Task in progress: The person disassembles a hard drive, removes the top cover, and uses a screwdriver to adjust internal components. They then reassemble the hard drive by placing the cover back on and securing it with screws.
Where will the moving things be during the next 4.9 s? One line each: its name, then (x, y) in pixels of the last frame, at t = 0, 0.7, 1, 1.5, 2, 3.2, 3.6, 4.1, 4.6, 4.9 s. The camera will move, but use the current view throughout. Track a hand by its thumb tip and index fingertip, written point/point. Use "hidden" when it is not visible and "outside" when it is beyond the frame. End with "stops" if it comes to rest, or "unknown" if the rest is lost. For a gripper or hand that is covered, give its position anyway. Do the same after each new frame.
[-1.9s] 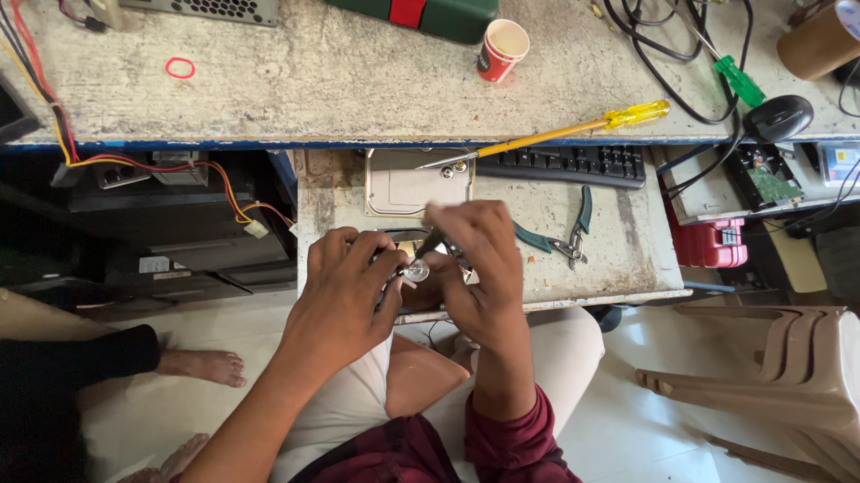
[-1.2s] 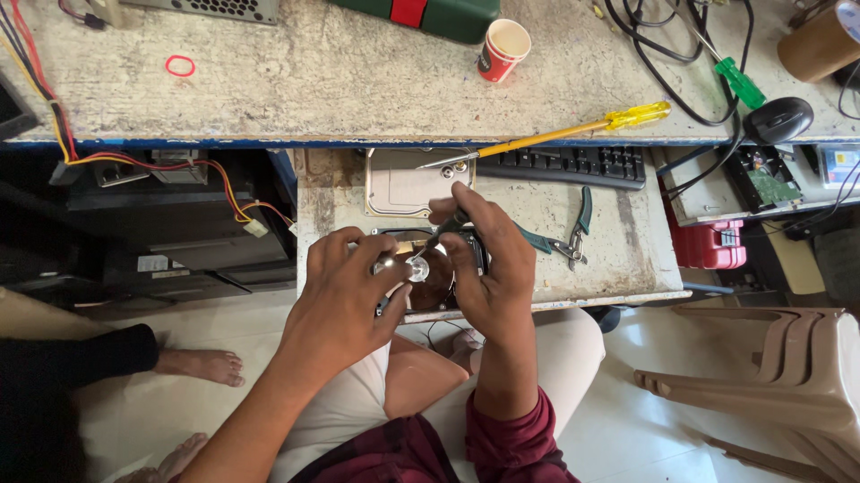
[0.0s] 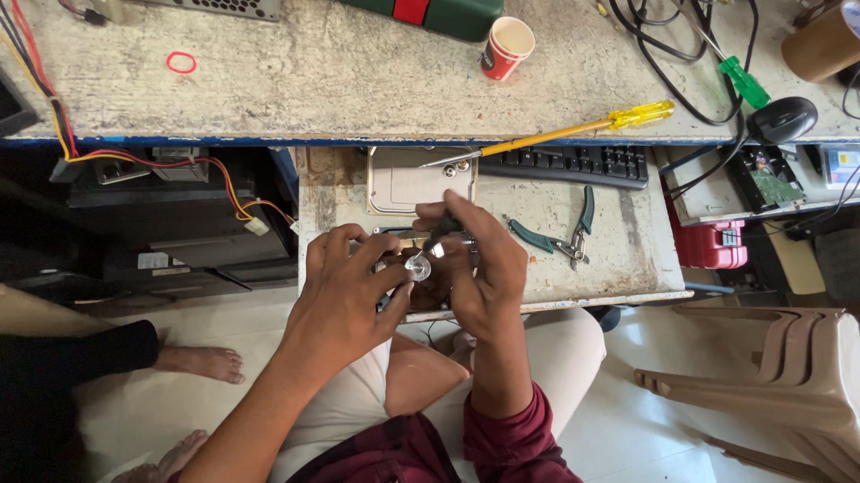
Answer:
right hand: (434, 241)/(452, 197) (424, 234)/(452, 209) (432, 232)/(451, 194) (431, 235)/(454, 193) (433, 238)/(447, 198) (442, 232)/(446, 198) (437, 235)/(456, 190) (434, 233)/(450, 191) (438, 236)/(451, 198) (426, 242)/(432, 207)

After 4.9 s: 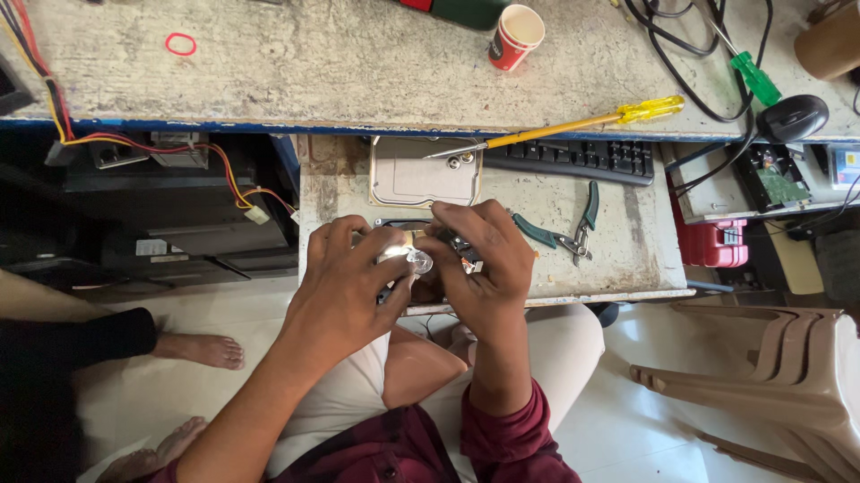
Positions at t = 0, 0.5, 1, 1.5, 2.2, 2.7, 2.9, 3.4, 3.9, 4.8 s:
small dark green and black precision screwdriver: (441, 229) (448, 224) (449, 218) (459, 224) (458, 221) (458, 220) (464, 227) (458, 225) stops
right hand: (431, 233)/(438, 198) (441, 227)/(454, 186) (446, 230)/(448, 191) (449, 227)/(467, 192) (449, 225)/(468, 186) (446, 223)/(466, 183) (444, 227)/(468, 193) (442, 230)/(460, 187) (442, 233)/(457, 191) (441, 231)/(462, 199)

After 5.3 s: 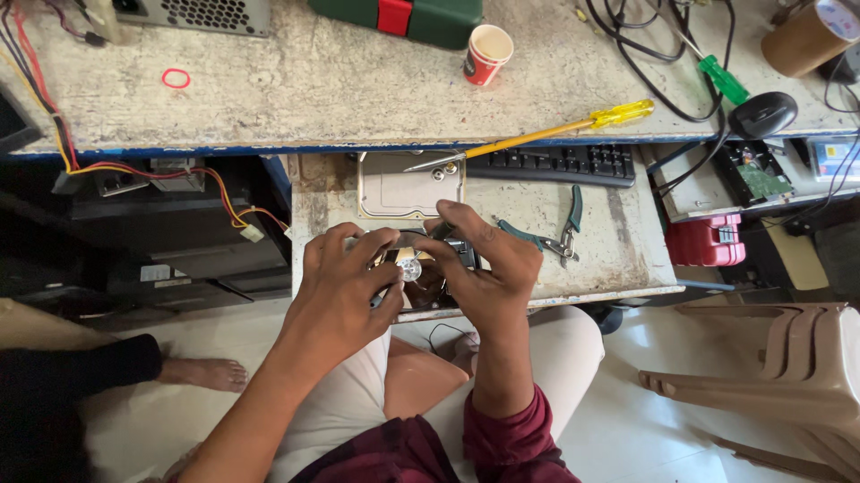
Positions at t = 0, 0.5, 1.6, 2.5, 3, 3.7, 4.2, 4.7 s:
small dark green and black precision screwdriver: (441, 231) (614, 236) (540, 261) (532, 255) (521, 267) (549, 270) (525, 267) (434, 284)
left hand: (399, 293)/(396, 278) (403, 285)/(395, 261) (404, 287)/(394, 265) (402, 292)/(393, 263) (403, 287)/(393, 263) (404, 288)/(393, 265) (386, 283)/(391, 262) (386, 285)/(383, 266)
right hand: (424, 237)/(447, 203) (599, 232)/(648, 195) (515, 283)/(531, 257) (519, 263)/(525, 252) (506, 277)/(512, 262) (538, 275)/(533, 252) (521, 275)/(502, 251) (448, 290)/(412, 269)

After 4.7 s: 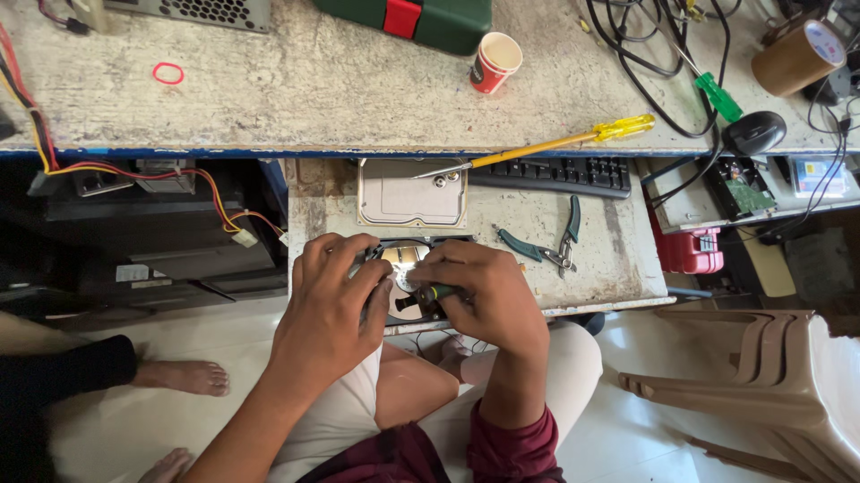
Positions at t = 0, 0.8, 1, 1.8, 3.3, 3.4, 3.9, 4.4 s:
small dark green and black precision screwdriver: (435, 291) (437, 284) (434, 285) (452, 297) (441, 283) (448, 281) (438, 292) (432, 286)
right hand: (449, 297)/(413, 275) (451, 291)/(421, 272) (439, 291)/(415, 275) (446, 287)/(425, 261) (449, 288)/(415, 255) (456, 288)/(423, 249) (442, 296)/(413, 258) (428, 292)/(409, 254)

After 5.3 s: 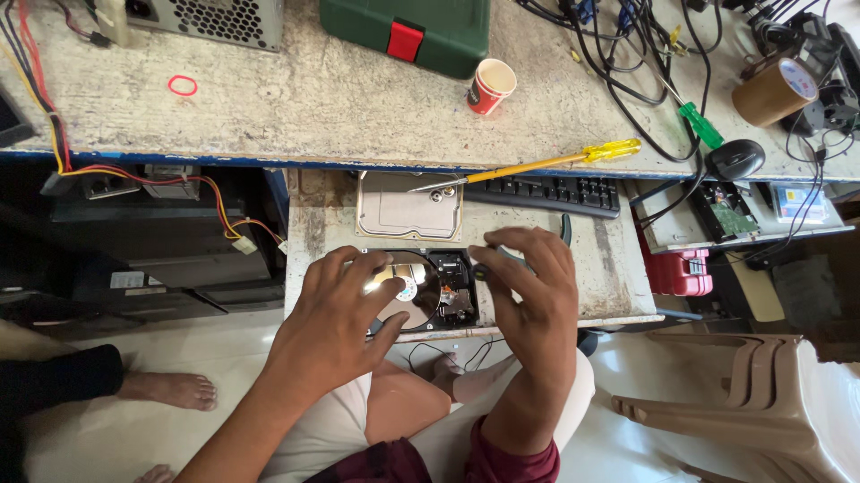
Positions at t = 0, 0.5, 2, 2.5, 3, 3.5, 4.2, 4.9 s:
small dark green and black precision screwdriver: (484, 272) (464, 264) (453, 259) (453, 254) (447, 262) (445, 259) (450, 253) (442, 267)
left hand: (399, 324)/(398, 283) (402, 319)/(398, 287) (401, 322)/(397, 290) (400, 319)/(396, 299) (395, 320)/(393, 304) (395, 318)/(393, 302) (395, 319)/(392, 300) (394, 319)/(390, 308)
right hand: (492, 272)/(483, 249) (482, 262)/(494, 230) (450, 267)/(469, 228) (434, 262)/(465, 221) (425, 270)/(460, 232) (436, 271)/(460, 228) (440, 263)/(465, 222) (448, 267)/(458, 238)

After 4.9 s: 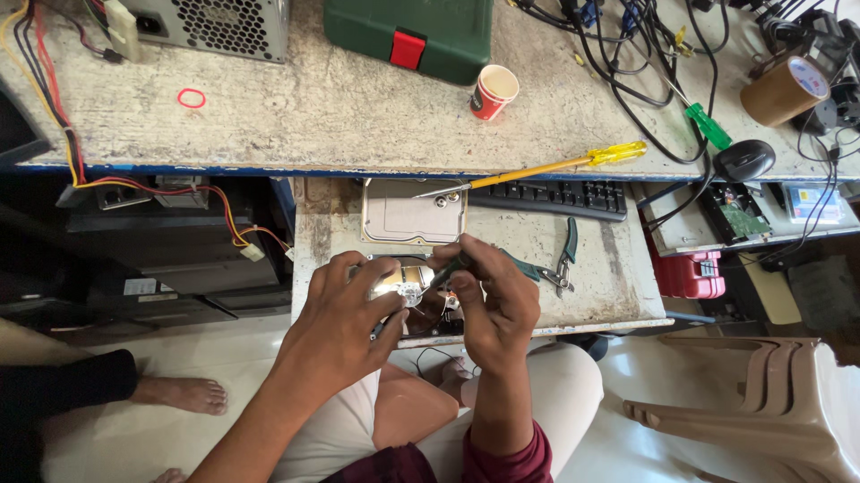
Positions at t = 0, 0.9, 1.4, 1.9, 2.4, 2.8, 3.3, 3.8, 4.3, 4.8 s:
right hand: (453, 270)/(463, 241) (451, 276)/(456, 253) (443, 275)/(458, 246) (442, 272)/(475, 245) (447, 270)/(469, 238) (451, 273)/(458, 243) (435, 275)/(462, 240) (451, 262)/(475, 231) (433, 272)/(457, 240) (445, 270)/(471, 237)

